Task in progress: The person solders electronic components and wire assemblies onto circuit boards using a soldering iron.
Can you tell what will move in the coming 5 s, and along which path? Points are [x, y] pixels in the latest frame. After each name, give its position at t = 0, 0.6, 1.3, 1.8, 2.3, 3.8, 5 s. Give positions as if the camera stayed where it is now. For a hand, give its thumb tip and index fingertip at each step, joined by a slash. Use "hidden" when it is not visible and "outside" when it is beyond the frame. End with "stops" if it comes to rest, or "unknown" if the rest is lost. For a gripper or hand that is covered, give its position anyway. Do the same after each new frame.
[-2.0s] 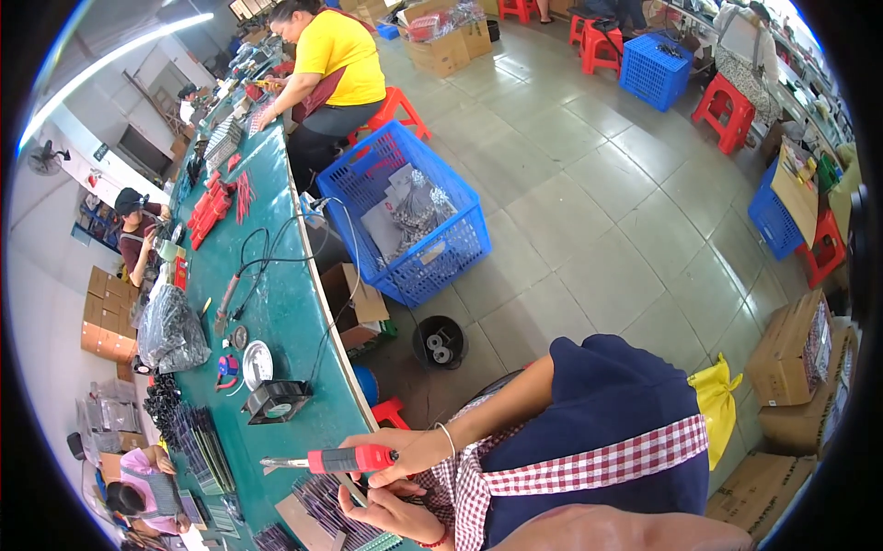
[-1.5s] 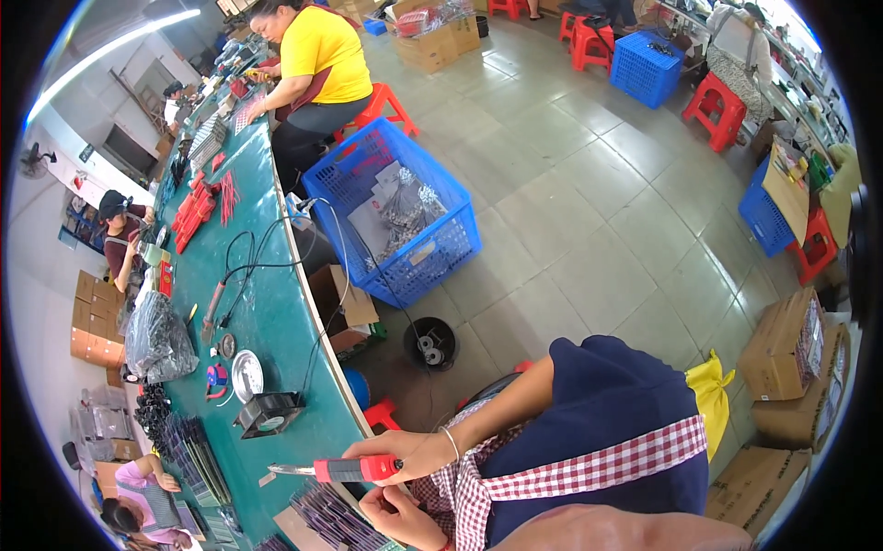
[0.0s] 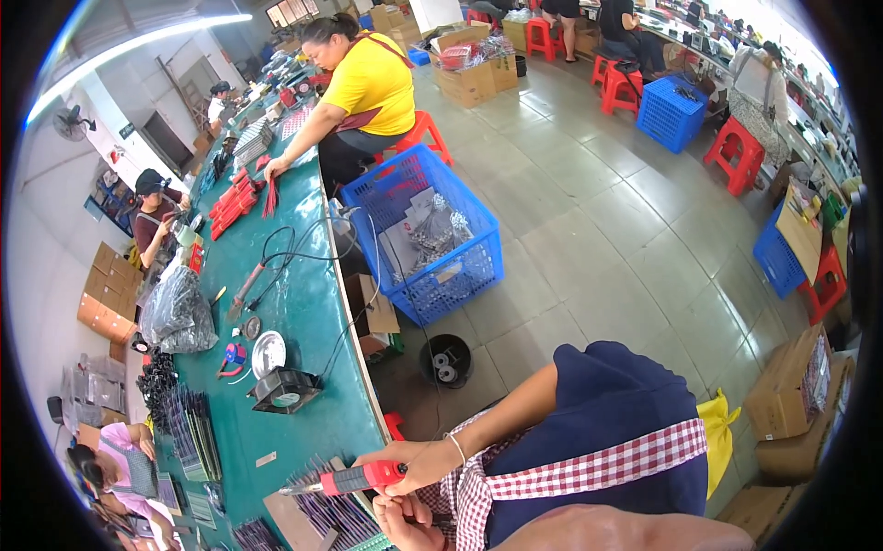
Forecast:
red soldering gun: [350, 479] [344, 461] [335, 489] [337, 489] [331, 470] [363, 481] [371, 490]
left hand: [384, 495]/[402, 505] [390, 498]/[390, 500] [378, 510]/[385, 515] [374, 502]/[383, 511] [374, 497]/[378, 500] outside outside
right hand: [390, 494]/[361, 483] [383, 490]/[378, 482] [375, 508]/[360, 498] [371, 503]/[349, 487] [370, 492]/[349, 478] [384, 486]/[382, 482] [397, 496]/[401, 494]

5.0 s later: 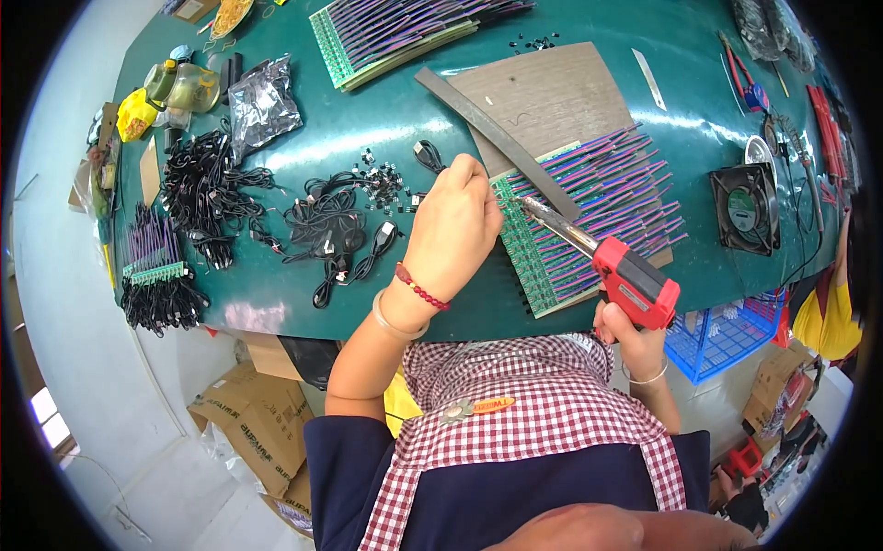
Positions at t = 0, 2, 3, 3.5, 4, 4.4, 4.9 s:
red soldering gun: [617, 264] [618, 272] [610, 275] [619, 275] [640, 264] [666, 247] [629, 261]
coiled black USB cable: hidden hidden hidden hidden [480, 215] [452, 239] [452, 239]
coiled black USB cable: [374, 251] [374, 251] [374, 251] [374, 251] [374, 251] [376, 253] [458, 269]
left hand: [488, 200]/[483, 198] [489, 200]/[484, 194] [488, 209]/[486, 200] [488, 207]/[486, 199] [469, 218]/[469, 199] [377, 263]/[368, 257] [489, 283]/[452, 206]
right hand: [604, 307]/[603, 311] [605, 312]/[601, 329] [603, 312]/[598, 330] [606, 316]/[606, 290] [625, 306]/[620, 278] [649, 290]/[635, 259] [579, 316]/[592, 266]

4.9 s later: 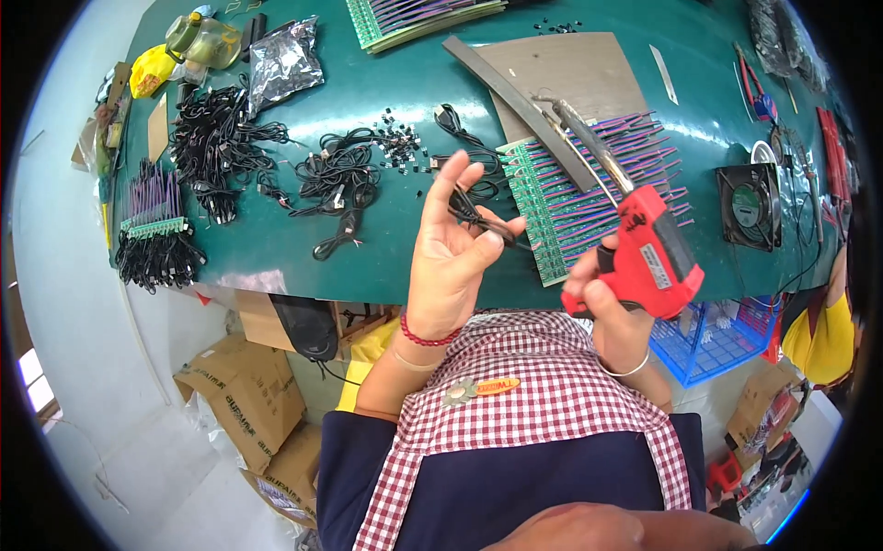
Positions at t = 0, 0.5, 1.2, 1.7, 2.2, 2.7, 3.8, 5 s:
red soldering gun: [640, 231] [625, 223] [623, 187] [626, 191] [661, 207] [634, 251] [631, 259] [638, 261]
coiled black USB cable: [476, 219] [499, 238] [514, 255] [527, 264] [487, 166] [491, 160] hidden [499, 159]
left hand: [505, 237]/[471, 163] [525, 263]/[521, 223] [540, 254]/[535, 245] [552, 262]/[546, 258] [503, 188]/[506, 181] [502, 186]/[505, 177] unknown
right hand: [590, 282]/[604, 234] [562, 280]/[584, 232] [576, 251]/[594, 206] [577, 248]/[579, 241] [633, 255]/[637, 225] [613, 293]/[616, 269] [612, 300]/[618, 273] [617, 300]/[624, 271]

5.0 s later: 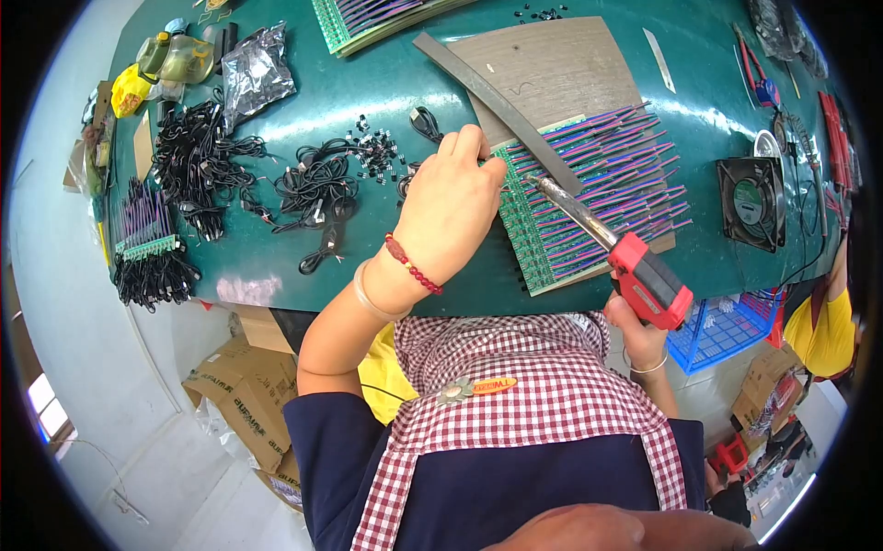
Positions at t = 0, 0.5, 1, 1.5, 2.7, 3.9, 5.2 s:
red soldering gun: [633, 262] [621, 268] [620, 268] [622, 268] [657, 265] [672, 253] [601, 232]
coiled black USB cable: [481, 161] [484, 161] [488, 160] [488, 159] hidden [448, 201] [448, 201]
coiled black USB cable: [322, 249] [322, 249] [322, 249] [322, 249] [322, 249] [322, 249] [526, 324]
right hand: [611, 302]/[618, 272] [598, 310]/[603, 294] [600, 310]/[605, 289] [598, 311]/[602, 298] [626, 300]/[633, 272] [639, 290]/[639, 257] [555, 290]/[567, 254]

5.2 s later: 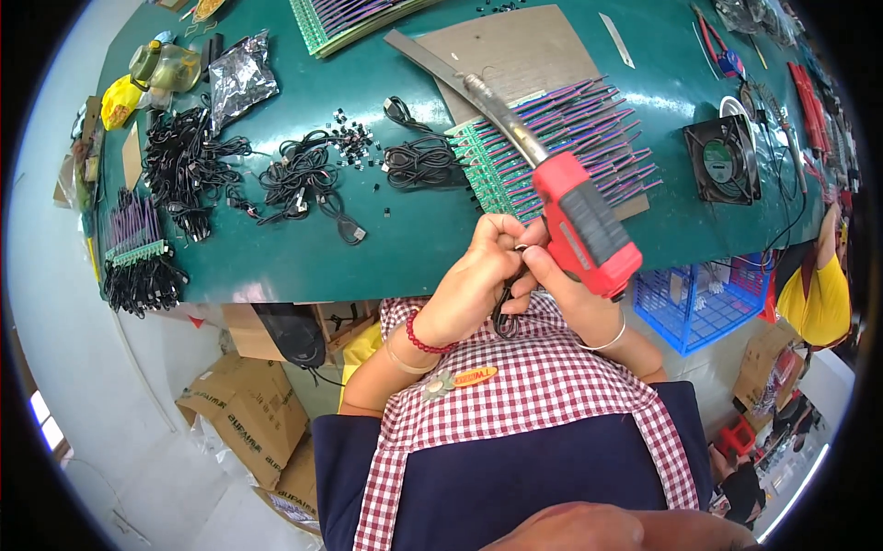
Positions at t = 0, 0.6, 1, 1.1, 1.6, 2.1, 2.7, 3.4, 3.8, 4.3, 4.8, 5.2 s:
red soldering gun: [568, 196] [599, 182] [565, 190] [566, 193] [576, 192] [598, 199] [618, 221] [596, 236] [602, 241] [600, 245] stops
coiled black USB cable: [506, 296] [488, 265] [525, 253] [529, 255] [492, 260] [515, 293] [448, 164] [456, 156] [457, 156] [458, 155] stops
left hand: [514, 249]/[522, 229] [513, 258]/[509, 256] [513, 257]/[513, 250] [514, 265]/[516, 255] [516, 252]/[515, 254] [534, 264]/[534, 271] [459, 183]/[458, 178] [459, 177]/[459, 173] stops
right hand: [530, 256]/[538, 221] [561, 240]/[571, 202] [541, 251]/[544, 232] [541, 252]/[544, 233] [544, 251]/[541, 234] [543, 263]/[550, 224] [595, 262]/[596, 233] [582, 278]/[584, 258] [583, 283]/[587, 256] [585, 286]/[588, 260] [577, 292]/[580, 270] [577, 291]/[580, 267]

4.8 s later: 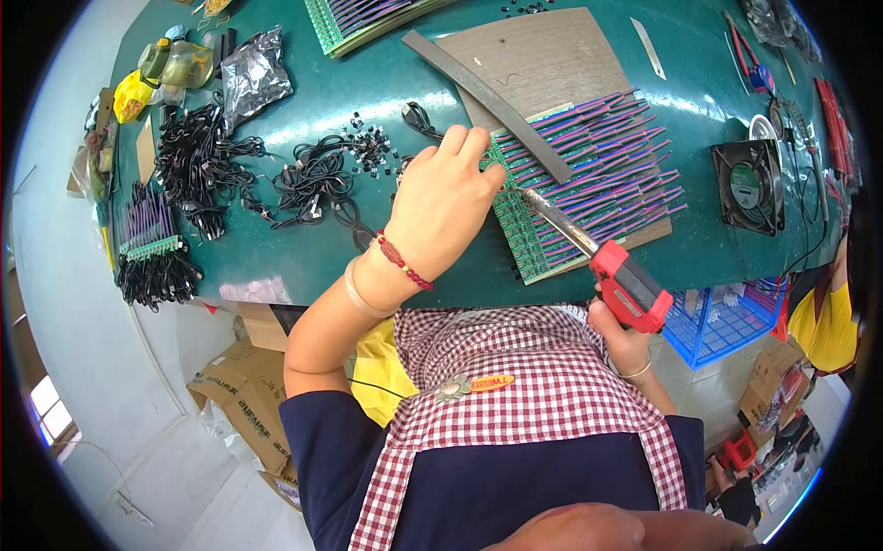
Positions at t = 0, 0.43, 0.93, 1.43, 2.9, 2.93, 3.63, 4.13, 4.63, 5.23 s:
red soldering gun: [614, 267] [614, 267] [623, 267] [621, 266] [605, 208] [604, 211] [591, 213] [597, 202] [575, 242] [624, 185]
coiled black USB cable: [484, 164] [485, 163] [486, 163] [487, 164] [444, 205] stops
coiled black USB cable: [353, 223] [353, 223] [353, 223] [353, 223] [474, 296] [476, 297] [507, 298] [522, 293] [540, 293] [490, 276]
left hand: [485, 187]/[479, 184] [485, 188]/[479, 185] [484, 189]/[481, 185] [483, 189]/[482, 185] [453, 291]/[469, 285] [469, 297]/[476, 283] [535, 295]/[529, 287] [530, 272]/[531, 284] [536, 282]/[535, 299] [521, 264]/[520, 260]
right hand: [592, 309]/[598, 287] [592, 308]/[598, 284] [597, 308]/[601, 295] [599, 305]/[606, 277] [553, 280]/[568, 227] [553, 283]/[567, 230] [553, 286]/[559, 246] [558, 273]/[570, 225] [557, 280]/[561, 266] [585, 252]/[593, 214]

